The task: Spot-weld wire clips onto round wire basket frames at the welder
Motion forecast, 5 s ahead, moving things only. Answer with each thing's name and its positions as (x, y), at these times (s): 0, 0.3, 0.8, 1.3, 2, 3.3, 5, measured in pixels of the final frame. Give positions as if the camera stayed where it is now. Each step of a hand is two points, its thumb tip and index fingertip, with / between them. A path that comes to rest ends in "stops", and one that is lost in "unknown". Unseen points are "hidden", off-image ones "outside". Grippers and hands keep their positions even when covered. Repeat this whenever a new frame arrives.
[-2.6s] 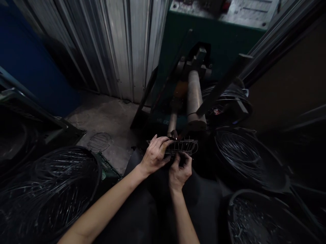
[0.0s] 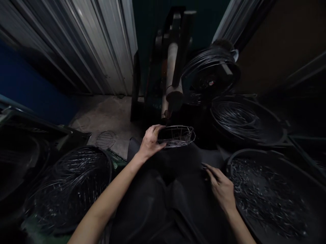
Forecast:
round wire basket frame: (172, 136) (168, 143) (168, 143) (168, 142) (166, 130) (166, 124) (167, 139)
small wire clip: (204, 166) (193, 158) (171, 139) (171, 139) (169, 129) (169, 124) hidden
left hand: (163, 142)/(165, 128) (165, 147)/(167, 133) (164, 148)/(165, 135) (162, 149)/(164, 135) (162, 137)/(164, 126) (164, 132)/(163, 122) (161, 144)/(162, 129)
right hand: (207, 171)/(204, 166) (194, 160)/(191, 156) (171, 141)/(172, 143) (169, 141)/(171, 144) (170, 134)/(170, 134) (171, 131)/(171, 129) (241, 197)/(237, 194)

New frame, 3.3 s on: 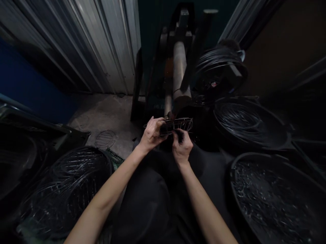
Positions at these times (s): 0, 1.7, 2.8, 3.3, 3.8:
round wire basket frame: (171, 126) (171, 142) (172, 142) (171, 141) (171, 137)
small wire clip: hidden (234, 201) (213, 181) (180, 142) (172, 139)
left hand: (168, 135)/(167, 124) (164, 146)/(166, 131) (168, 147)/(170, 133) (170, 147)/(172, 134) (167, 144)/(170, 131)
right hand: (175, 133)/(175, 131) (248, 203)/(243, 200) (214, 183)/(211, 181) (180, 144)/(181, 146) (173, 143)/(174, 143)

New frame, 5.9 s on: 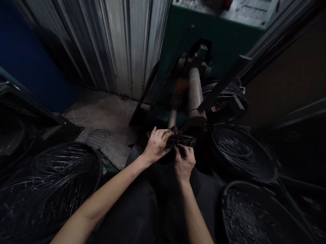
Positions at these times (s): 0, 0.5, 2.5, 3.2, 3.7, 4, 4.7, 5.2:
round wire basket frame: (173, 140) (175, 139) (174, 157) (172, 158) (173, 157) (172, 153) (171, 152) (173, 149)
small wire clip: hidden hidden hidden (198, 198) (183, 161) (180, 158) (170, 152) (176, 146)
left hand: (170, 146)/(173, 135) (172, 146)/(172, 133) (167, 162)/(173, 148) (172, 165)/(178, 151) (169, 163)/(173, 148) (168, 159)/(171, 145) (165, 155)/(170, 142) (167, 153)/(172, 141)

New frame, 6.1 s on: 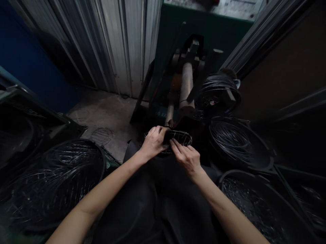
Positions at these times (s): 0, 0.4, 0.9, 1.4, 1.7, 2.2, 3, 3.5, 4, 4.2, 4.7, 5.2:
round wire basket frame: (171, 140) (171, 138) (169, 135) (169, 134) (170, 135) (170, 135) (170, 135) (169, 133) stops
right hand: (177, 147)/(170, 141) (176, 147)/(169, 142) (175, 144)/(168, 138) (172, 145)/(166, 139) (175, 143)/(179, 135) (176, 144)/(176, 144) (171, 139)/(171, 140) (172, 138)/(171, 138) (171, 138)/(171, 137) stops

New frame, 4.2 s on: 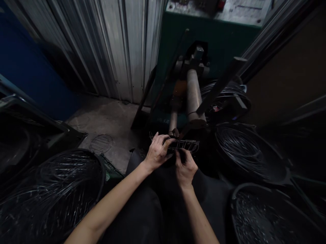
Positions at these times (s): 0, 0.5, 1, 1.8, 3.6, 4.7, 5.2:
round wire basket frame: (176, 144) (175, 143) (175, 142) (177, 143) (173, 175) (177, 166) (176, 159)
small wire clip: hidden hidden hidden hidden hidden (178, 171) (180, 158)
left hand: (171, 151)/(174, 139) (172, 150)/(174, 138) (171, 149)/(175, 138) (173, 154)/(172, 136) (172, 181)/(178, 166) (174, 173)/(178, 158) (173, 166)/(177, 152)
right hand: (177, 151)/(177, 149) (177, 149)/(177, 147) (178, 150)/(177, 148) (181, 153)/(180, 149) outside (186, 181)/(177, 172) (187, 173)/(176, 166)

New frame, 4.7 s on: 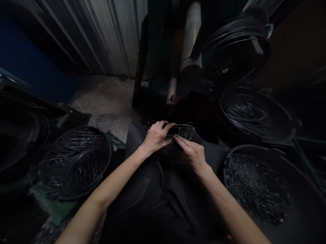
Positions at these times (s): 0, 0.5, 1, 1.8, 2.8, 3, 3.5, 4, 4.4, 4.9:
round wire basket frame: (173, 131) (172, 124) (173, 122) (173, 122) (173, 116) (172, 114) (172, 112) stops
small wire clip: (174, 136) (176, 124) (183, 123) (185, 127) (177, 116) (176, 114) (176, 112) (176, 109) (176, 109) (178, 110)
left hand: (170, 138)/(174, 124) (169, 131)/(171, 117) (169, 129)/(171, 114) (170, 129)/(174, 115) (170, 125)/(171, 113) (170, 123)/(170, 112) (170, 121)/(169, 111) (169, 117)/(169, 108) (169, 116)/(168, 108) (171, 120)/(169, 102)
right hand: (181, 143)/(173, 137) (182, 136)/(172, 131) (185, 130)/(190, 119) (185, 131)/(184, 132) (177, 123)/(176, 123) (176, 121)/(176, 121) (176, 118)/(176, 118) (176, 115)/(175, 115) (175, 115)/(174, 115) (178, 119)/(181, 114)

